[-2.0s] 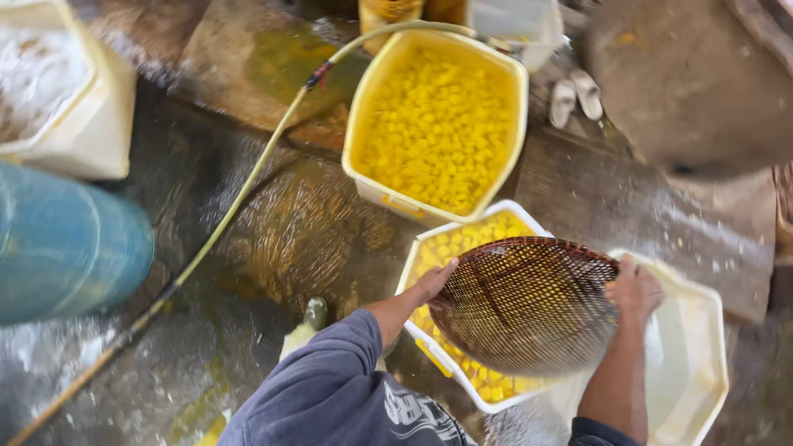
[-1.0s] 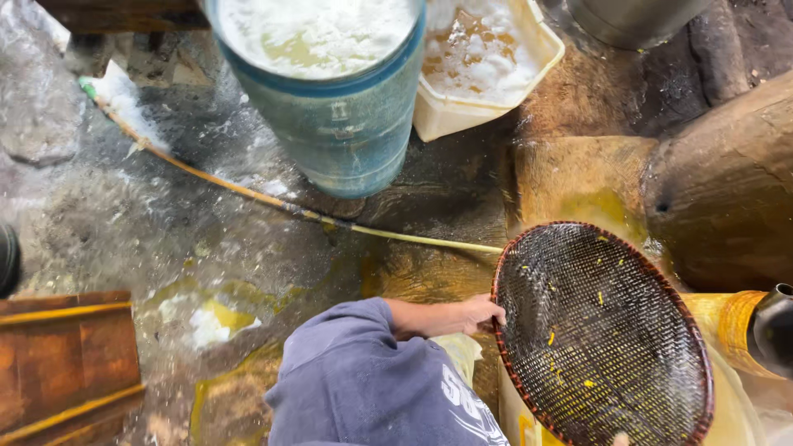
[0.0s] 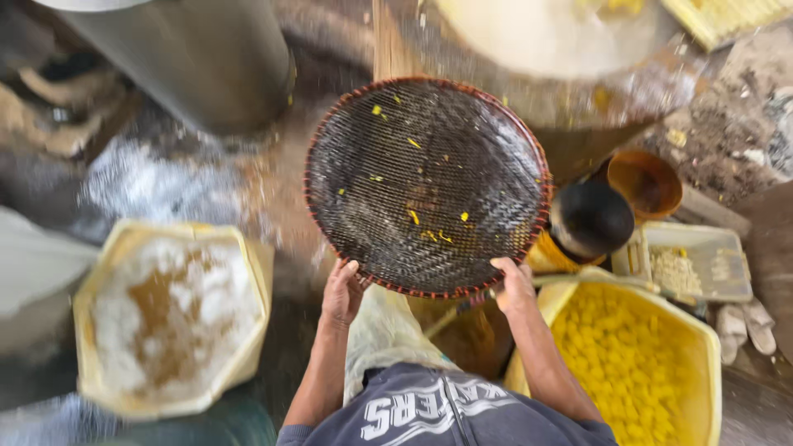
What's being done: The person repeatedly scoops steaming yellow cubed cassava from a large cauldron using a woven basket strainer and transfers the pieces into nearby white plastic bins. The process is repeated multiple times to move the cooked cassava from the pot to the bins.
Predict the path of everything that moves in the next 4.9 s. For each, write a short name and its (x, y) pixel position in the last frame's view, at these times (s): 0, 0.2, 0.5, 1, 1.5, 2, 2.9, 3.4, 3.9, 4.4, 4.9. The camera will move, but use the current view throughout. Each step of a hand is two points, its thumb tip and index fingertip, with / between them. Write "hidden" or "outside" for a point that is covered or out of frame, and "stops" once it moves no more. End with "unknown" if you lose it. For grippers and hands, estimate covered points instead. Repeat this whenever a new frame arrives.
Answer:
round woven basket strainer: (428, 187) (463, 114) (522, 28) (527, 11) outside outside outside outside outside (516, 18) (509, 38)
batch of yellow cassava cubes: hidden hidden hidden hidden hidden hidden outside outside outside (501, 6) (508, 26)
left hand: (351, 269)/(350, 254) (345, 198)/(348, 184) (331, 164)/(336, 158) (359, 89)/(359, 90) (426, 68)/(416, 69) (439, 70)/(414, 76) (441, 67)/(407, 73) (436, 64)/(415, 73) (488, 41)/(483, 64) (480, 65)/(472, 73) (473, 74)/(467, 82)
right hand: (493, 261)/(493, 253) (519, 185)/(521, 174) (564, 78)/(562, 80) (566, 26)/(560, 34) (600, 18)/(604, 37) (586, 25)/(595, 32) outside outside (539, 20)/(551, 11) (580, 10)/(576, 35) (572, 31)/(579, 43)

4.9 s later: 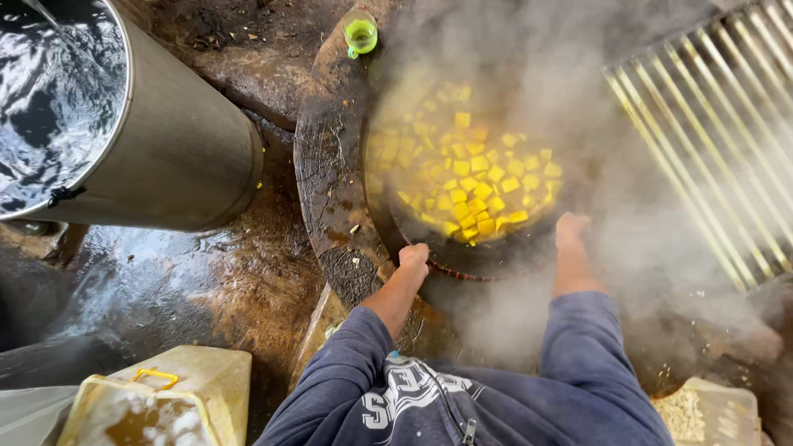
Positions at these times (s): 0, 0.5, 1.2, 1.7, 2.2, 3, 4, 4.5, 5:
round woven basket strainer: (477, 198) (483, 198) (458, 248) (384, 398) outside outside outside outside outside
batch of yellow cassava cubes: (477, 180) (479, 176) (467, 213) (411, 378) outside outside outside hidden hidden
left hand: (424, 248)/(418, 249) (418, 242)/(412, 235) (375, 287)/(370, 273) (272, 416)/(274, 398) outside outside outside outside outside
right hand: (563, 208)/(571, 220) (565, 225)/(567, 227) (554, 304)/(550, 306) outside outside outside outside outside outside

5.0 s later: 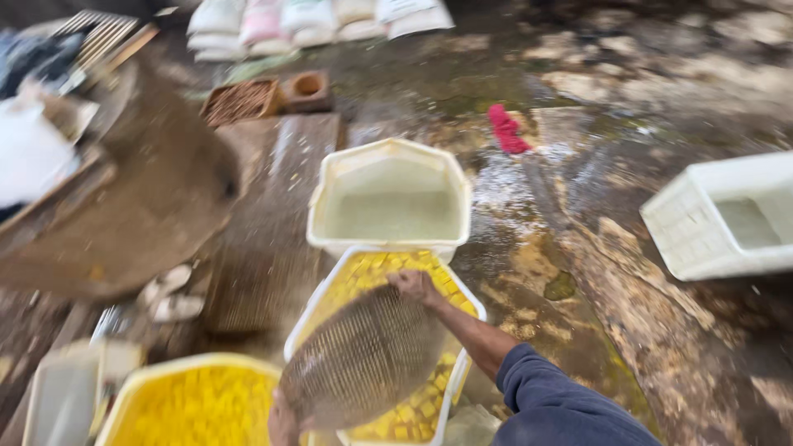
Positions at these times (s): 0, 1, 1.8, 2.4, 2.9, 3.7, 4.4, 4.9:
round woven basket strainer: (363, 357) outside outside outside outside outside outside outside
left hand: (275, 372)/(297, 375) outside outside outside outside outside outside outside
right hand: (393, 279)/(390, 279) outside outside outside outside outside outside outside

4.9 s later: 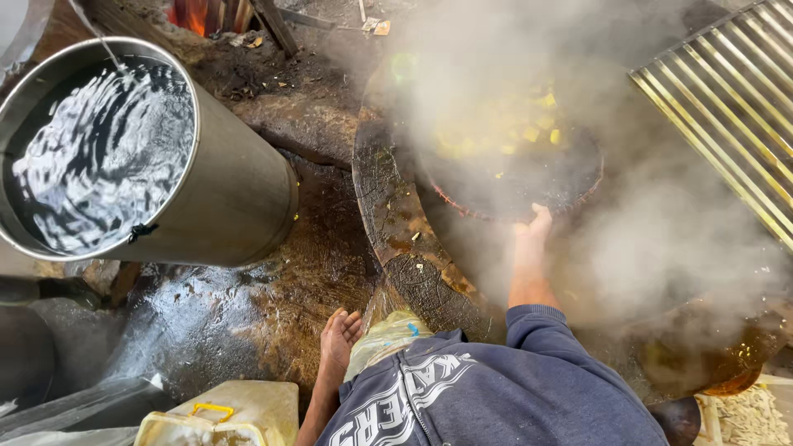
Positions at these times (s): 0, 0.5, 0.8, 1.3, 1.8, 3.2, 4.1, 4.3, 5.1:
round woven basket strainer: (511, 149) (515, 153) (511, 171) (523, 243) (503, 412) outside outside outside outside
batch of yellow cassava cubes: (496, 124) (496, 122) (489, 132) (507, 199) (509, 344) outside outside hidden hidden
left hand: (340, 312)/(343, 305) (345, 307)/(346, 301) (353, 291)/(353, 285) (355, 302)/(360, 292) (380, 346)/(392, 350) outside outside outside outside
right hand: (535, 200)/(532, 186) (542, 200)/(541, 191) (538, 213)/(539, 204) (544, 307)/(547, 294) outside outside outside outside outside

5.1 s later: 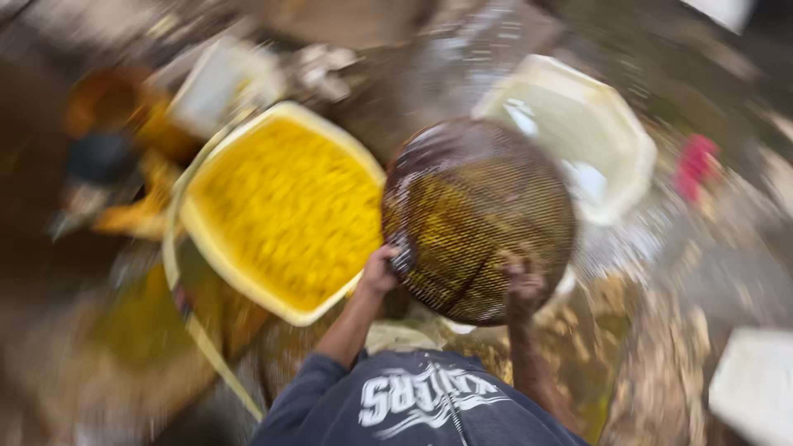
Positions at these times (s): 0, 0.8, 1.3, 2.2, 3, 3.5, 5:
round woven basket strainer: (478, 222) (139, 432) outside outside outside outside outside
left hand: (396, 247)/(408, 236) (207, 440)/(204, 420) outside outside outside outside outside
right hand: (513, 261)/(521, 244) (199, 363)/(205, 364) outside outside outside outside outside

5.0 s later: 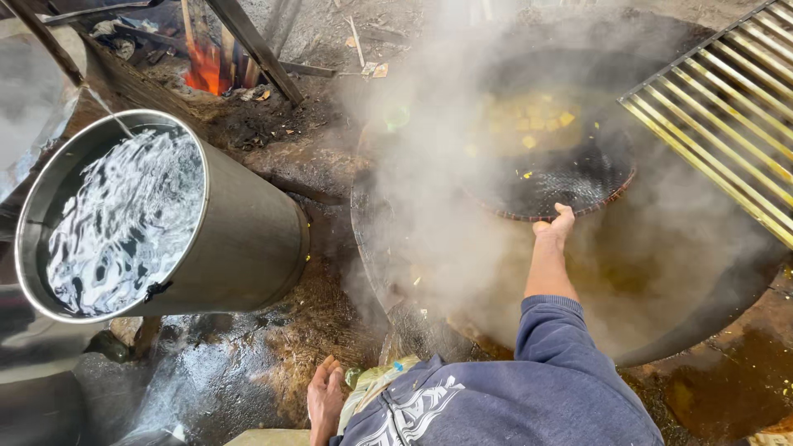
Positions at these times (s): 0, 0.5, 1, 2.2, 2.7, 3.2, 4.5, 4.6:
round woven basket strainer: (548, 155) (556, 159) (529, 153) (543, 234) (564, 403) outside outside outside
batch of yellow cassava cubes: (530, 120) (530, 124) (502, 139) (502, 188) (547, 325) outside outside outside
left hand: (337, 369)/(330, 357) (339, 359)/(333, 347) (338, 346)/(332, 334) (344, 354)/(344, 338) (352, 418)/(359, 401) outside outside outside
right hand: (560, 195)/(563, 189) (569, 200)/(583, 189) (552, 189)/(557, 183) (561, 287)/(563, 276) outside outside outside outside

